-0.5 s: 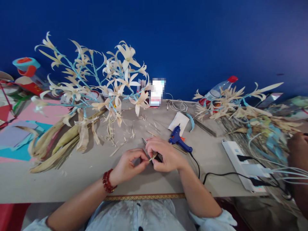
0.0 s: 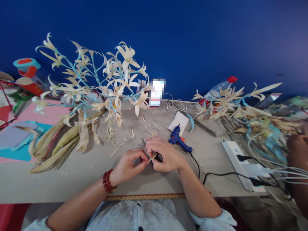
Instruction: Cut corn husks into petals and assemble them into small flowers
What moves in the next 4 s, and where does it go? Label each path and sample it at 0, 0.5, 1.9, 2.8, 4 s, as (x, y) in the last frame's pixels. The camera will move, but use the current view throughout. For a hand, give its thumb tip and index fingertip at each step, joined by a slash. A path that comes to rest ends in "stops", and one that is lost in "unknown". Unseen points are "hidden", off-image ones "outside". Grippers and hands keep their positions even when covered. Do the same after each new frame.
black-handled scissors: (154, 153) (152, 155) (148, 163) stops
small corn husk petal: (152, 158) (151, 156) (131, 137) (137, 142) (139, 143)
left hand: (147, 161)/(148, 165) (147, 159)/(146, 164) (130, 145)/(130, 147) (136, 147)/(136, 150) (137, 149)/(137, 152)
right hand: (155, 161)/(153, 159) (156, 156)/(151, 150) (142, 138)/(144, 139) (141, 153)/(144, 150) (147, 150)/(145, 151)

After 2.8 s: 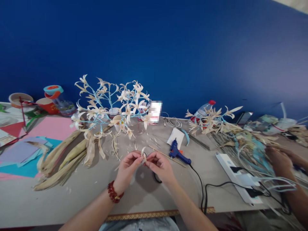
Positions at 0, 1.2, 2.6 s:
right hand: (147, 162)/(149, 160) (152, 159)/(151, 160) (150, 155)/(150, 157)

